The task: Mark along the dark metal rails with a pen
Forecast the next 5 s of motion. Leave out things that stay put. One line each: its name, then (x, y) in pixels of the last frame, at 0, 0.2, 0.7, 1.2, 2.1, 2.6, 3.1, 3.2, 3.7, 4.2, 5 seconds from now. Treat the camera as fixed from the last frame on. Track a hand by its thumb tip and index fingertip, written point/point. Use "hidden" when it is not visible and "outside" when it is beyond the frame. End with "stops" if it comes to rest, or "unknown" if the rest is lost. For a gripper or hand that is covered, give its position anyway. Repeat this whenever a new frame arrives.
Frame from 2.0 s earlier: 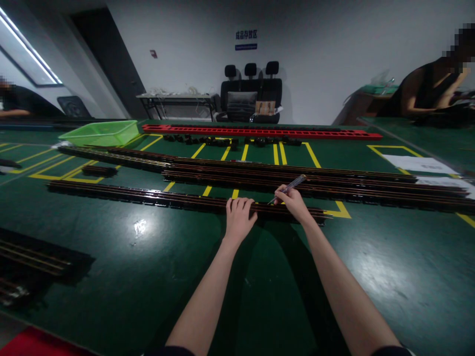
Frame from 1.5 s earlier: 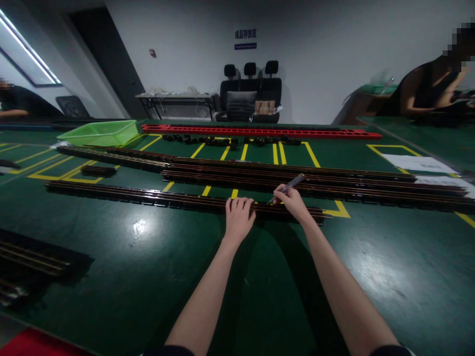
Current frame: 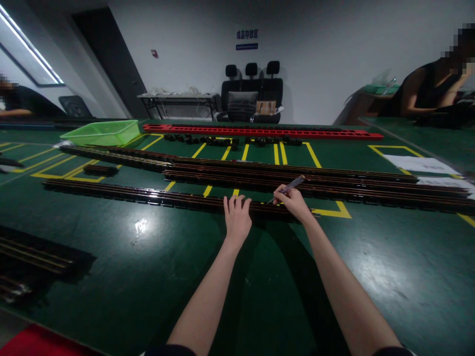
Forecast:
bundle of dark metal rails: (181, 200) (180, 200) (178, 200) (178, 200) (175, 199) (175, 199) (174, 199) (174, 199) (172, 200) (169, 199) (167, 199)
left hand: (243, 210)/(250, 201) (243, 209)/(249, 202) (241, 210)/(249, 202) (241, 209)/(249, 202) (237, 209)/(244, 201) (256, 212)/(253, 201) (252, 210)/(251, 202) (251, 210)/(251, 202) (250, 209)/(251, 201) (245, 209)/(251, 202) (243, 209)/(249, 202)

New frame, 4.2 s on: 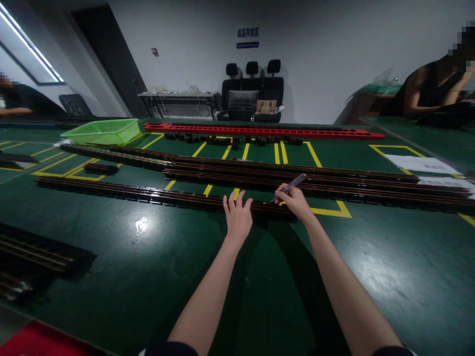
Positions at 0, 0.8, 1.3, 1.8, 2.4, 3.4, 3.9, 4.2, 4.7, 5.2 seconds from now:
grey pen-like marking tool: (293, 184) (295, 183) (295, 183) (297, 182) (293, 184) (296, 183) (302, 183) (306, 184) (309, 187) (312, 189)
bundle of dark metal rails: (169, 198) (167, 198) (167, 198) (167, 198) (163, 198) (162, 198) (161, 198) (159, 197) (156, 198) (165, 197)
left hand: (245, 209)/(251, 201) (243, 208)/(249, 201) (242, 209)/(249, 201) (243, 209)/(249, 201) (238, 209)/(246, 199) (254, 212)/(255, 202) (255, 211)/(256, 202) (255, 211)/(255, 201) (260, 213)/(257, 200) (272, 212)/(267, 202)
right hand: (275, 192)/(276, 196) (277, 192)/(279, 195) (277, 191)/(280, 195) (281, 191)/(282, 195) (274, 192)/(276, 196) (279, 191)/(281, 195) (285, 192)/(286, 195) (289, 193)/(290, 196) (290, 193)/(291, 196) (294, 193)/(296, 197)

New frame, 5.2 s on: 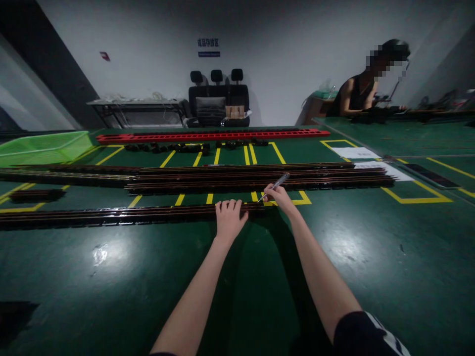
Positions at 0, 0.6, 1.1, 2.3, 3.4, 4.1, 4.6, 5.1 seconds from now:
grey pen-like marking tool: (277, 184) (280, 188) (283, 195) (249, 216) (255, 210) (256, 212) stops
bundle of dark metal rails: (128, 216) (146, 215) (146, 216) (136, 216) (135, 216) (162, 215) (169, 213) (190, 212)
left hand: (246, 211)/(241, 202) (246, 211)/(242, 203) (246, 211)/(242, 202) (214, 213)/(221, 204) (223, 212)/(223, 202) (215, 212)/(218, 202) (217, 210)/(220, 201) (219, 210)/(224, 201)
right hand: (263, 190)/(266, 194) (265, 192)/(268, 196) (266, 195)/(267, 200) (241, 212)/(246, 209) (247, 210)/(254, 205) (255, 211)/(253, 203) (260, 214)/(253, 207) (253, 211)/(255, 207)

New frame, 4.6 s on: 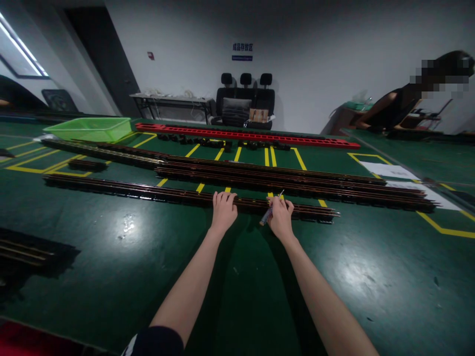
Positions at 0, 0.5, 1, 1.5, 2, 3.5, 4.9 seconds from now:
bundle of dark metal rails: (190, 198) (208, 201) (209, 200) (217, 202) (230, 204) (244, 205) (266, 209)
right hand: (274, 215)/(269, 206) (268, 211)/(271, 207) (275, 213)/(271, 206) (268, 210)/(268, 205) (276, 214)/(272, 206) (267, 209)/(270, 206) (267, 209)/(271, 206)

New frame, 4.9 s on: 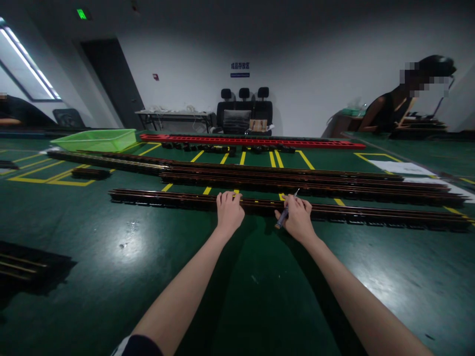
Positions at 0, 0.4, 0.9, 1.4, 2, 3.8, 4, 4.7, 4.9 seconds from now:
grey pen-like marking tool: (285, 215) (289, 211) (290, 210) (293, 203) (292, 203) (284, 221) (285, 220) (289, 217) (288, 219)
bundle of dark metal rails: (278, 210) (288, 211) (293, 209) (301, 202) (303, 198) (309, 200) stops
bundle of dark rails with gold edges: (30, 265) (30, 265) (30, 265) (30, 265) (30, 265) outside outside (129, 252) (137, 245)
left hand: (235, 204)/(241, 196) (235, 204)/(240, 195) (236, 202)/(236, 192) (231, 196)/(212, 181) (215, 189)/(208, 184) (72, 248)/(64, 246) (106, 240)/(101, 238) (203, 212)/(203, 215) (207, 211)/(206, 216)
right hand: (279, 210)/(283, 207) (291, 214)/(289, 207) (282, 204)/(289, 205) (287, 197)/(294, 197) (288, 200)/(294, 195) (285, 218)/(284, 216) (286, 219)/(285, 215) (284, 211)/(288, 212) (282, 210)/(285, 210)

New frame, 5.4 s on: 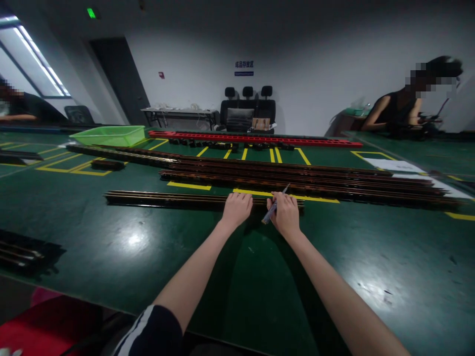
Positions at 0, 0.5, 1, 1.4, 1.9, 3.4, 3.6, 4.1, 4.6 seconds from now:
grey pen-like marking tool: (272, 209) (288, 202) (319, 200) (291, 204) (295, 202) (244, 185) (247, 186) (241, 188) (244, 186)
bundle of dark rails with gold edges: (204, 202) (227, 197) (259, 197) (289, 197) (301, 193) (272, 183) (273, 183) (278, 186) (280, 187)
left hand: (251, 198)/(251, 199) (237, 191)/(238, 189) (207, 186)/(205, 190) (240, 187)/(235, 190) (227, 181)/(232, 183) (217, 179)/(220, 189) stops
right hand: (269, 200)/(270, 199) (283, 198)/(286, 198) (314, 198)/(316, 197) (287, 199)/(289, 199) (288, 200)/(293, 199) (230, 179)/(229, 182) (229, 181)/(228, 186) (224, 186)/(225, 188) (228, 184)/(229, 189)

